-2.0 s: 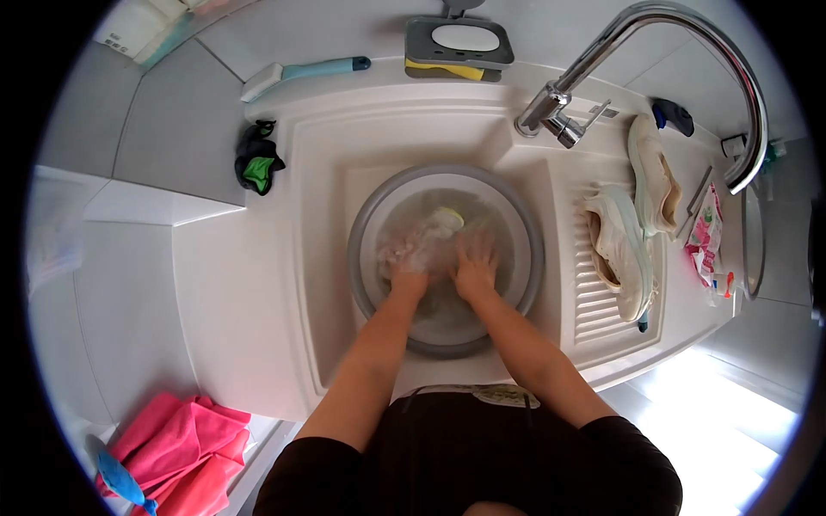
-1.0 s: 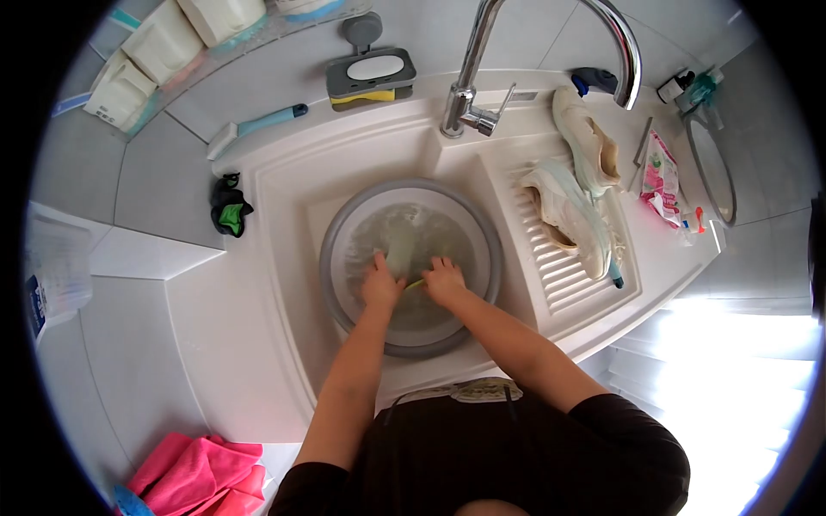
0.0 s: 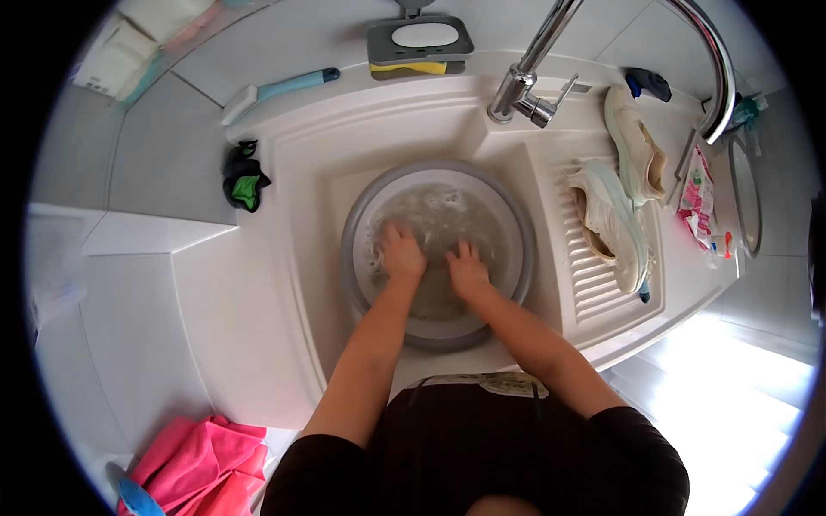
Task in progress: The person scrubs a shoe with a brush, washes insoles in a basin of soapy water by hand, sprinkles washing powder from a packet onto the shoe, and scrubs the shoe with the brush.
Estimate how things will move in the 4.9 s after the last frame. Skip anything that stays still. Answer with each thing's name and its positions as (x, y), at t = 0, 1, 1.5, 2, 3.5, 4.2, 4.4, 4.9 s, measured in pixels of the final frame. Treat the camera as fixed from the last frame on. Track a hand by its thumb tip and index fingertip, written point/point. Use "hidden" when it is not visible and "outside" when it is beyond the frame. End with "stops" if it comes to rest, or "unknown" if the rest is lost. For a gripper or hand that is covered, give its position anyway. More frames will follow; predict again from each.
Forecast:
pair of white and green insoles: (434, 255) (429, 269) (428, 274) (434, 268) (448, 265) (442, 266) (442, 254) (446, 256)
left hand: (420, 250)/(405, 223) (422, 242)/(427, 232) (433, 275)/(436, 260) (427, 259)/(420, 244) (435, 243)/(446, 247) (425, 250)/(412, 250) (429, 237)/(413, 239) (432, 221)/(440, 232)
right hand: (455, 272)/(449, 257) (440, 280)/(438, 267) (438, 286)/(435, 252) (445, 264)/(448, 238) (442, 242)/(445, 252) (447, 257)/(455, 239) (443, 253)/(444, 238) (443, 232)/(450, 240)

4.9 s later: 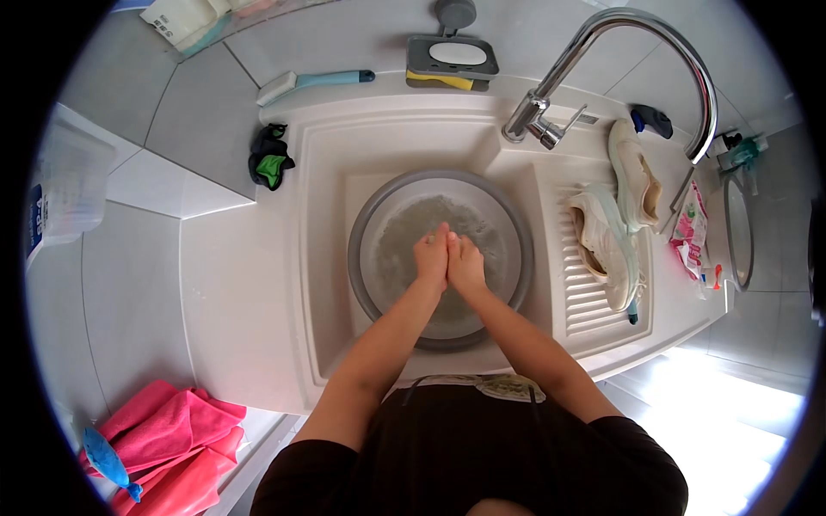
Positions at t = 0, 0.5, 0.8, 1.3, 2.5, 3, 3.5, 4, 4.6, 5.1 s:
pair of white and green insoles: (449, 258) (447, 272) (444, 272) (450, 259) (457, 246) (464, 242) (469, 246) (478, 237) stops
left hand: (441, 224)/(446, 236) (439, 250)/(440, 257) (432, 262)/(422, 255) (434, 233)/(437, 239) (409, 208)/(450, 216) (448, 255)/(443, 226) (460, 261)/(462, 246) (461, 248)/(460, 240) (457, 250)/(457, 244) (462, 255)/(457, 233)
right hand: (450, 235)/(454, 244) (447, 263)/(454, 255) (447, 273)/(463, 254) (447, 245)/(451, 244) (469, 240)/(471, 224) (479, 238)/(483, 221) (474, 264)/(470, 251) (481, 263)/(477, 248) stops

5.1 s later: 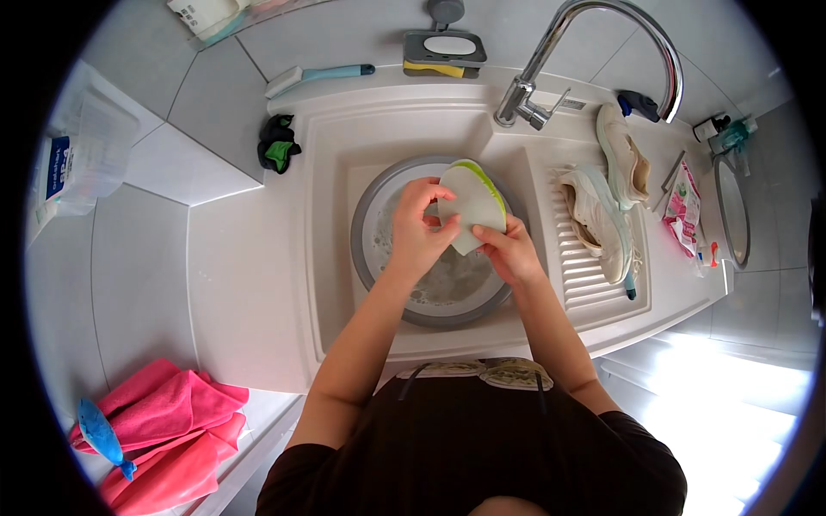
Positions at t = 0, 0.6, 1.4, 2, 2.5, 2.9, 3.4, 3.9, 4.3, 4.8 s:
pair of white and green insoles: (472, 204) (469, 208) (446, 250) (445, 226) (453, 232) (441, 238) (426, 246) (369, 210) (279, 207) (285, 208)
left hand: (458, 218)/(452, 197) (452, 218)/(444, 188) (435, 251)/(418, 236) (438, 206)/(439, 208) (437, 208)/(446, 217) (446, 215)/(455, 220) (418, 217)/(389, 218) (365, 233)/(338, 211) (265, 226)/(255, 235) (427, 227)/(403, 216)
right hand: (477, 230)/(472, 217) (476, 226)/(469, 215) (452, 257)/(471, 237) (440, 225)/(442, 218) (445, 215)/(456, 225) (454, 221)/(451, 234) (430, 262)/(435, 230) (416, 228)/(417, 210) (506, 267)/(507, 248) (629, 239)/(634, 232)

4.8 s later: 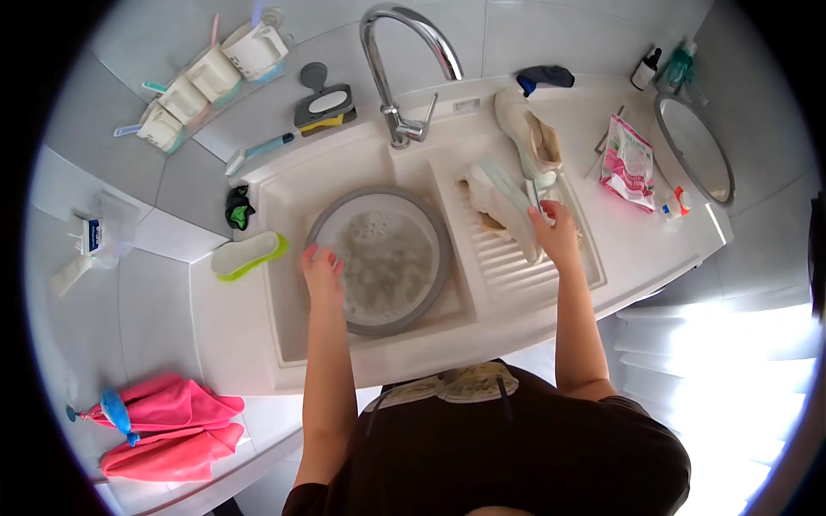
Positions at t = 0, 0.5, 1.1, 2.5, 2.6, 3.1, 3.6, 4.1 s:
white sneaker: (503, 209) (476, 200) (370, 260) (388, 269) (388, 267) (387, 274) (381, 270) (381, 265)
left hand: (327, 248)/(316, 244) (369, 238)/(365, 231) (349, 287)/(336, 276) (374, 270)/(357, 258) (385, 288)/(366, 262) (377, 293)/(369, 264) (363, 277)/(364, 257) (363, 270)/(362, 251)
right hand: (529, 212)/(542, 203) (510, 227)/(520, 219) (393, 256)/(398, 247) (386, 249)/(399, 225) (386, 249)/(401, 227) (406, 285)/(383, 248) (393, 271)/(383, 249) (392, 260)/(378, 237)

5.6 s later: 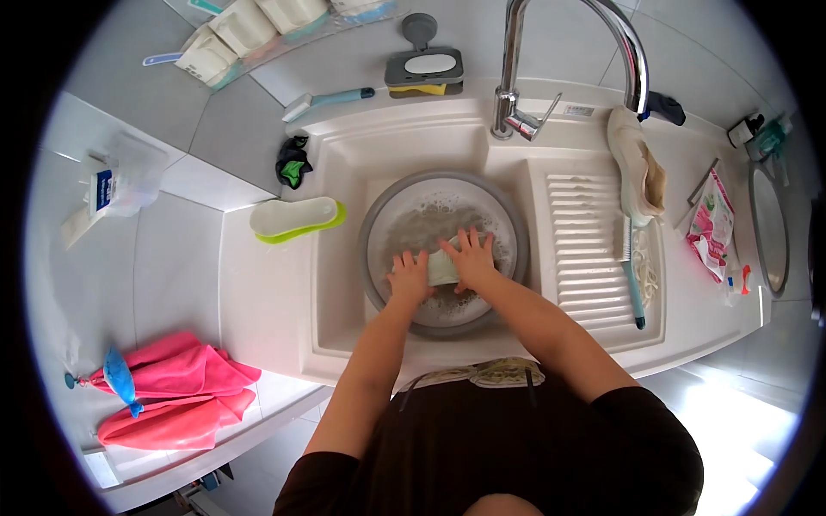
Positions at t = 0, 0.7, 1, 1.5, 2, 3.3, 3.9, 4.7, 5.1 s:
white sneaker: (441, 266) (440, 256) (439, 256) (440, 256) (438, 248) (440, 258) (441, 250) (448, 257) (434, 250)
left hand: (432, 293)/(424, 256) (424, 273)/(424, 258) (423, 269)/(423, 254) (427, 279)/(421, 245) (428, 278)/(409, 238) (423, 280)/(425, 256) (418, 270)/(419, 251) (439, 287)/(416, 247) (429, 272)/(410, 254)
right hand: (462, 290)/(446, 242) (446, 275)/(446, 236) (457, 262)/(453, 246) (462, 276)/(445, 236) (455, 270)/(429, 227) (457, 281)/(456, 273) (460, 262)/(446, 235) (469, 261)/(445, 231) (563, 255)/(578, 236)

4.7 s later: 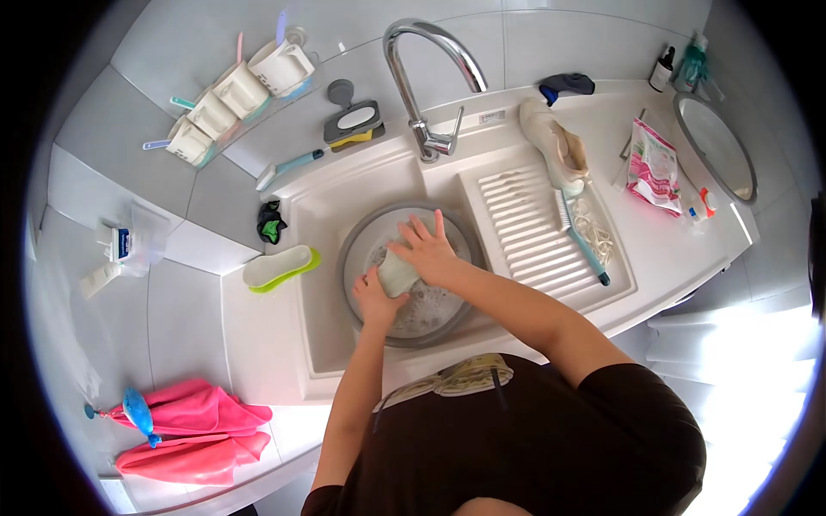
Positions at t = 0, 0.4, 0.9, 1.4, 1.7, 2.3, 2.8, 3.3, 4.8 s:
white sneaker: (401, 267) (387, 267) (393, 261) (404, 260) (402, 257) (410, 244) stops
blue-handled scrub brush: (578, 237) (578, 237) (573, 231) (576, 221) (535, 215) (513, 238) (514, 226) stops
left hand: (405, 299)/(377, 267) (388, 283)/(375, 276) (370, 280)/(404, 275) (388, 278)/(412, 283) (376, 283)/(374, 287) (430, 270)/(435, 272) (469, 192)/(488, 190) (427, 267)/(435, 269) (444, 240)/(452, 241)
right hand: (422, 267)/(392, 245) (500, 239)/(509, 218) (582, 249)/(590, 232) (589, 240)/(590, 227) (548, 235)/(548, 219) (525, 261)/(523, 246) (529, 252)/(528, 232) stops

